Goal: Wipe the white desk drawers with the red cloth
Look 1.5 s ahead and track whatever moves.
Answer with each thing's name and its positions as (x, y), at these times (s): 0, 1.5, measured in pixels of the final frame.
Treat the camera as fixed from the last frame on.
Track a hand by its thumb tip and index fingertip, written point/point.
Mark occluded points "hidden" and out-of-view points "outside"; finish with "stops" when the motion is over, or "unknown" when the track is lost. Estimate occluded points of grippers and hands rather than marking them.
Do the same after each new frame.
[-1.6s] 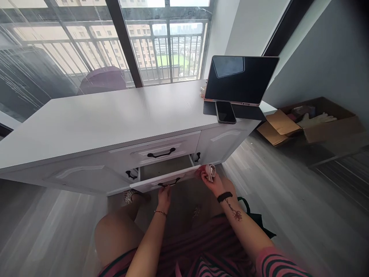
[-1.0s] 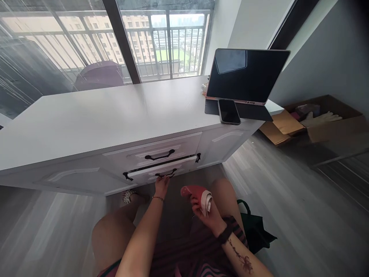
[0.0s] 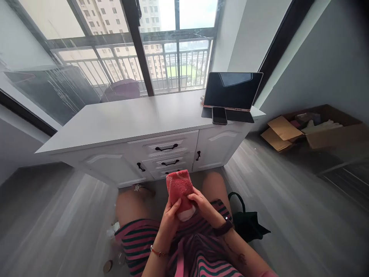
red cloth with white edge: (181, 192) (172, 212)
left hand: (179, 199)/(179, 193) (176, 220)/(173, 209)

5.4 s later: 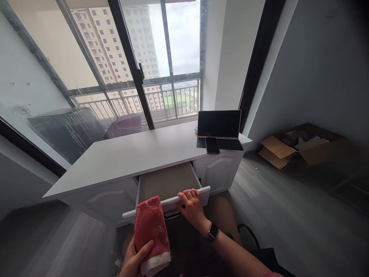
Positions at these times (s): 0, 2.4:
red cloth with white edge: (152, 232) (182, 174)
white drawer with black handle: (170, 209) (175, 215)
left hand: (154, 237)/(149, 227) (179, 182)/(184, 177)
right hand: (177, 203)/(177, 196) (179, 212)/(180, 204)

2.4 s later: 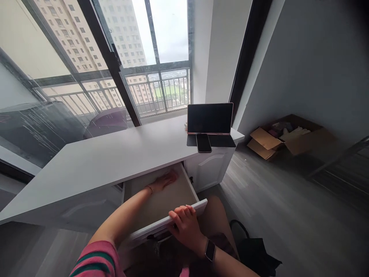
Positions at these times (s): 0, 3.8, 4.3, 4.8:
red cloth with white edge: (172, 176) hidden (133, 204) hidden
white drawer with black handle: (163, 230) (159, 235) (158, 234) (156, 217)
right hand: (168, 224)/(169, 214) (168, 225)/(168, 215) (189, 211)/(190, 203) (182, 197)/(185, 192)

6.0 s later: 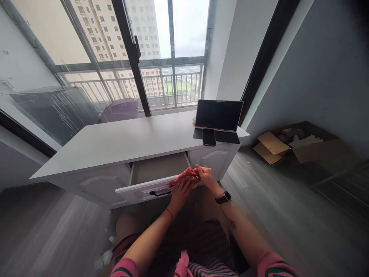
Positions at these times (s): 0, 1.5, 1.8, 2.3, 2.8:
red cloth with white edge: (185, 177) (129, 197) (142, 185) (184, 177) (154, 189)
left hand: (186, 189)/(194, 181) (123, 208)/(141, 200) (141, 199)/(147, 188) (183, 191)/(193, 182) (149, 200)/(163, 192)

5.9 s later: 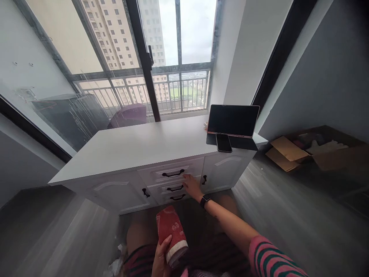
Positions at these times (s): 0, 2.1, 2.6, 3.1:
red cloth with white edge: (171, 233) (159, 252) (167, 250) hidden
white drawer with black handle: (175, 188) (178, 194) (180, 210) (181, 221)
left hand: (172, 235)/(169, 231) (159, 261)/(157, 257) (170, 261)/(165, 251) unknown
right hand: (185, 183)/(182, 177) (183, 207)/(178, 198) (186, 227)/(180, 215) (188, 219)/(186, 216)

